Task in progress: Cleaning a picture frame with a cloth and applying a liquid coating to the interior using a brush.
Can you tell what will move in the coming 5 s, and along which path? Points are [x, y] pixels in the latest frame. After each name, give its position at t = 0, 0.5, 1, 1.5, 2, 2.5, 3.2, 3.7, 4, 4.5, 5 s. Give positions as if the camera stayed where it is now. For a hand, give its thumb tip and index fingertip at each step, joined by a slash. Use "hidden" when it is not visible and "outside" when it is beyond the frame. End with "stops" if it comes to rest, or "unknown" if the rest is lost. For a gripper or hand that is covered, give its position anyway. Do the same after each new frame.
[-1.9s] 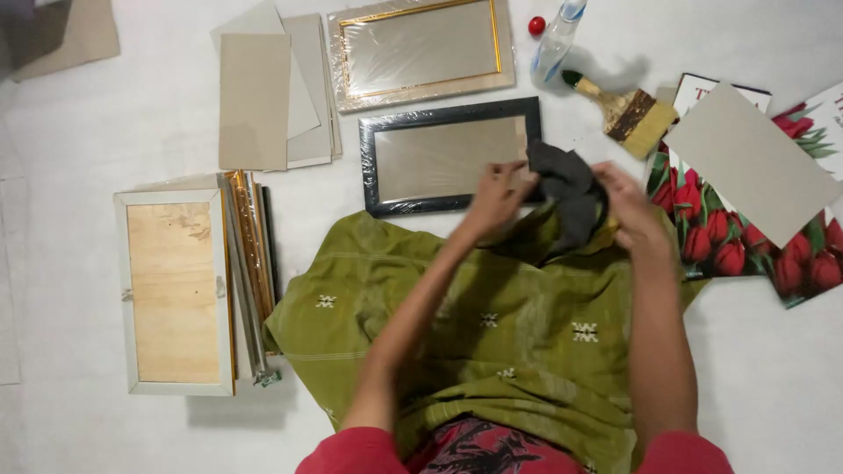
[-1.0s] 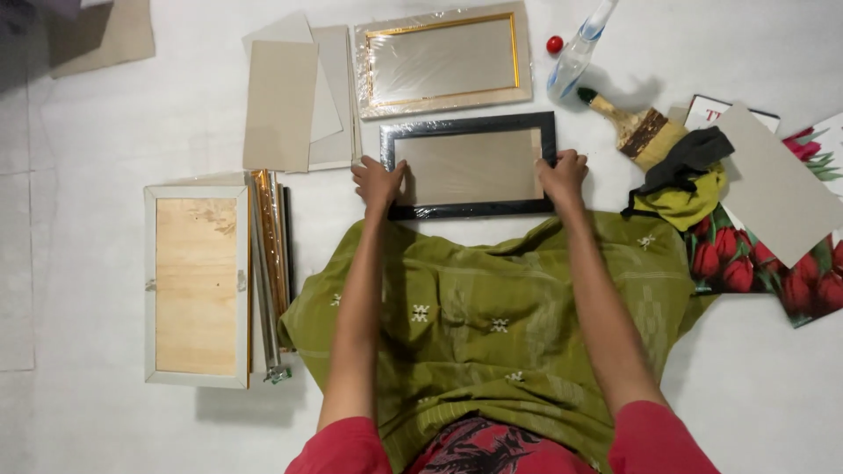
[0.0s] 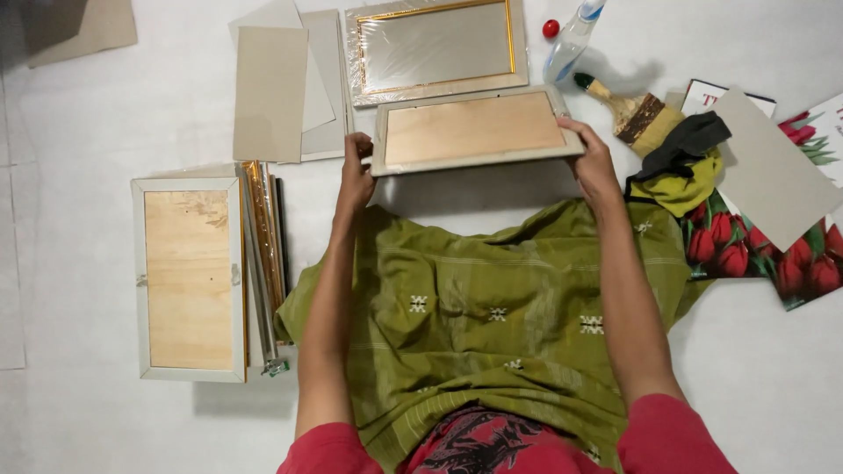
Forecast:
plywood backing board: [474, 128] [471, 146] stops
left hand: [383, 162]/[369, 139] [388, 172]/[380, 161] [385, 184]/[372, 183] [376, 186]/[373, 191] [374, 185]/[372, 189] [372, 174]/[362, 191] [373, 177]/[368, 187] [379, 186]/[369, 192] [402, 186]/[389, 191] [399, 186]/[384, 189] [400, 178]/[388, 164]
right hand: [556, 151]/[560, 115] [572, 172]/[564, 162] [629, 175]/[602, 188] [588, 168]/[584, 166] [596, 155]/[592, 169] [599, 124]/[616, 101] [645, 138]/[676, 113] [538, 141]/[560, 143] [553, 144]/[564, 145] [533, 147]/[556, 149] [555, 126]/[560, 145]

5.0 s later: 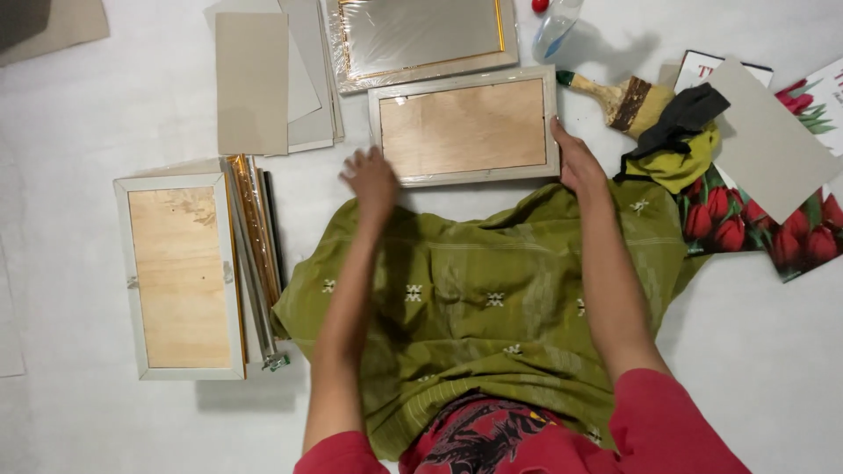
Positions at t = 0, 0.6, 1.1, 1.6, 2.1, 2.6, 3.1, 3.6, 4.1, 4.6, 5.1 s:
plywood backing board: [462, 128] [460, 130] [457, 115] [454, 116] [452, 136] [467, 145] [469, 161] [470, 154] [432, 61] [400, 36] [404, 39]
red tulip printed card: hidden hidden hidden hidden hidden [500, 167] [461, 198] stops
left hand: [387, 167]/[375, 153] [524, 161]/[530, 135] [530, 125]/[537, 117] [472, 122]/[483, 110] [456, 127]/[498, 112] [477, 159]/[490, 157] [519, 205]/[508, 180] [507, 172]/[511, 147] [347, 8]/outside [376, 65]/[371, 71] [437, 144]/[406, 135]
right hand: [544, 108]/[550, 127] [539, 101]/[546, 113] [551, 118]/[544, 121] [550, 113]/[543, 119] [541, 106]/[539, 115] [548, 117]/[542, 119] [544, 120]/[536, 125] [550, 125]/[543, 121] [545, 123]/[535, 125] [545, 119]/[536, 129] [536, 113]/[547, 125]

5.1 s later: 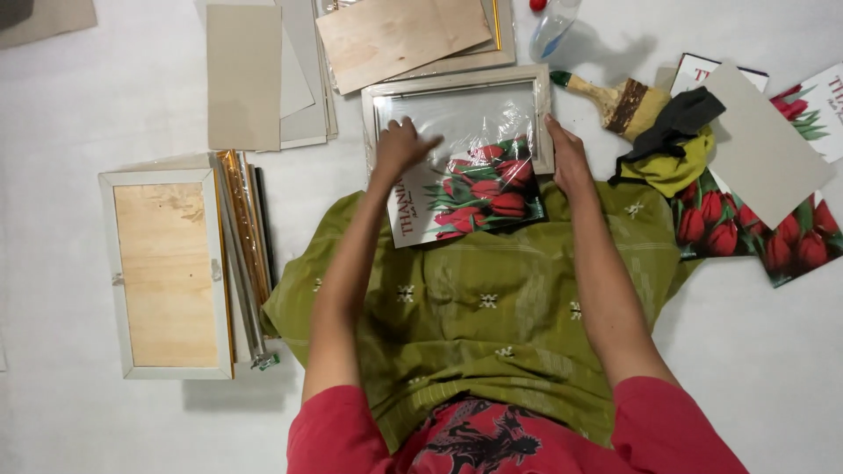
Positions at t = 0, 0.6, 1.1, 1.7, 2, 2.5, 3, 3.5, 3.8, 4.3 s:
black picture frame with pale back: [458, 129] [462, 129] [462, 129] [462, 129] [462, 129] [462, 129] [462, 129] [464, 134] [467, 140] [469, 143]
red tulip printed card: [465, 194] [465, 194] [465, 194] [465, 194] [465, 194] [469, 189] [472, 172] [501, 165] [491, 160] [439, 33]
clear plastic film: [487, 151] [506, 139] [532, 138] [621, 120] stops
left hand: [441, 139]/[409, 129] [436, 136]/[429, 131] [531, 125]/[517, 112] [357, 171]/[328, 149] [368, 179]/[330, 152] [368, 180]/[331, 153] [367, 176]/[339, 158] [396, 178]/[376, 177] [392, 181]/[376, 197] [372, 175]/[354, 185]
right hand: [542, 109]/[552, 122] [541, 132]/[550, 135] [527, 164]/[521, 160] [797, 128]/[792, 122] [642, 147]/[643, 150] [532, 196]/[545, 202] [558, 183]/[558, 168] [567, 190]/[575, 180] [556, 173]/[556, 157] [496, 57]/[495, 44]

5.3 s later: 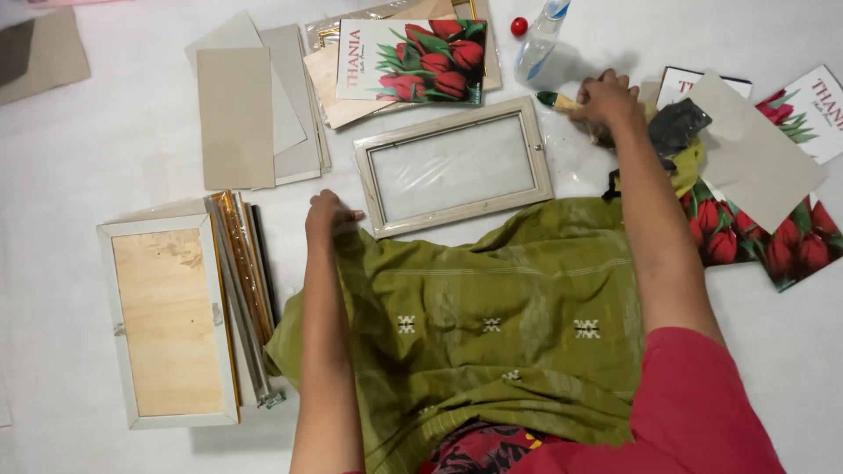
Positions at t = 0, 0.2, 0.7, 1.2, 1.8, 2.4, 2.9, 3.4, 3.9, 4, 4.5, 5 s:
wide wooden paintbrush: [598, 116] [603, 105] [667, 66] [485, 215] [421, 251] [369, 218] [445, 221] [510, 184] [447, 180] [445, 179] [470, 154] [484, 131]
clear plastic film: [599, 147] [599, 147] [599, 147] [599, 147] [597, 138] [599, 125] [587, 130] stops
left hand: [365, 211]/[340, 215] [365, 210]/[338, 213] [363, 215]/[333, 214] [441, 235]/[427, 193] [435, 253]/[428, 224] [384, 219]/[365, 196] [445, 232]/[443, 211] [307, 197]/[316, 213] stops
right hand: [570, 120]/[584, 105] [579, 99]/[596, 80] [660, 39]/[680, 35] [462, 210]/[480, 193] [569, 170]/[588, 157] [571, 149]/[588, 136] [471, 241]/[451, 210] [485, 194]/[505, 183] [466, 189]/[444, 166] [466, 196]/[446, 175] [488, 160]/[463, 138] [484, 125]/[477, 107]

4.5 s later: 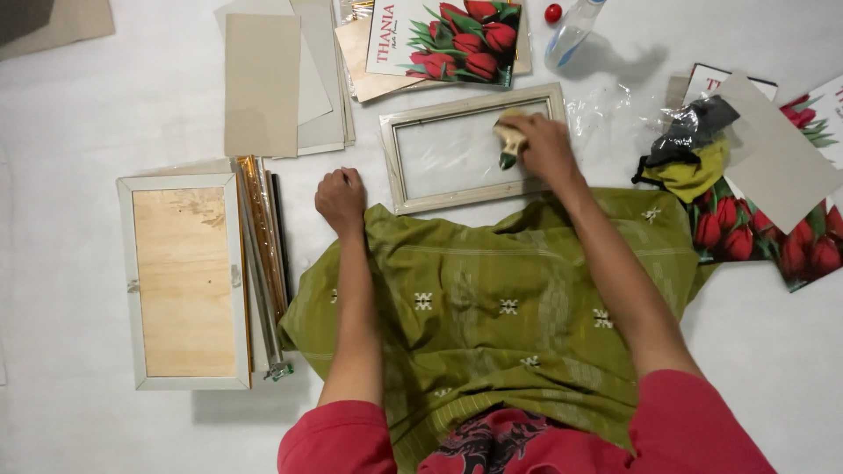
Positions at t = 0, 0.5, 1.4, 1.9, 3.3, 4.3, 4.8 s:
wide wooden paintbrush: [510, 136] [532, 110] [508, 130] [548, 79] [582, 162] [600, 170] [568, 161]
right hand: [523, 146]/[501, 121] [527, 107]/[521, 89] [515, 161]/[509, 121] [553, 100]/[541, 57] [560, 168]/[562, 177] [584, 173]/[601, 150] [552, 168]/[563, 144]

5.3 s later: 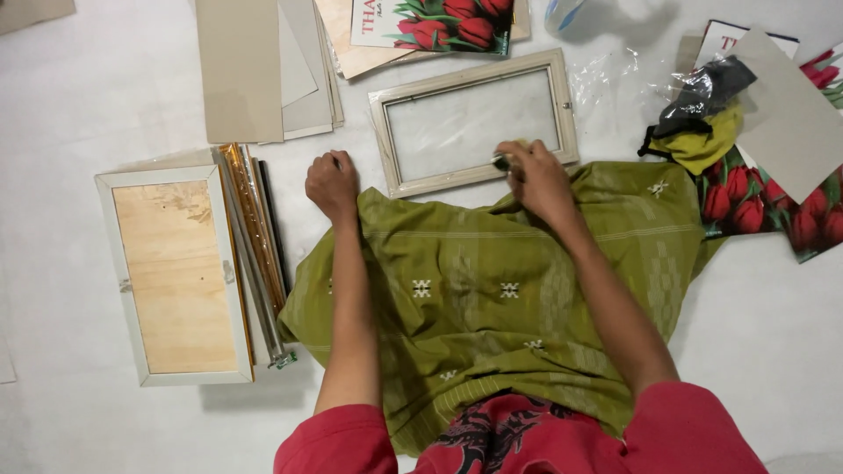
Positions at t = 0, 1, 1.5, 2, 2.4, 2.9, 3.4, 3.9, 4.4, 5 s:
wide wooden paintbrush: [511, 155] [505, 150] [518, 134] [477, 135] [511, 109] [528, 96] [467, 118] [436, 95] [448, 89] [451, 110]
right hand: [512, 177]/[498, 151] [479, 164]/[488, 145] [517, 159]/[512, 135] [472, 150]/[479, 134] [504, 128]/[514, 124] [515, 103]/[524, 111] [466, 140]/[479, 137] [441, 113]/[433, 92] [449, 113]/[448, 79] [447, 121]/[459, 130]

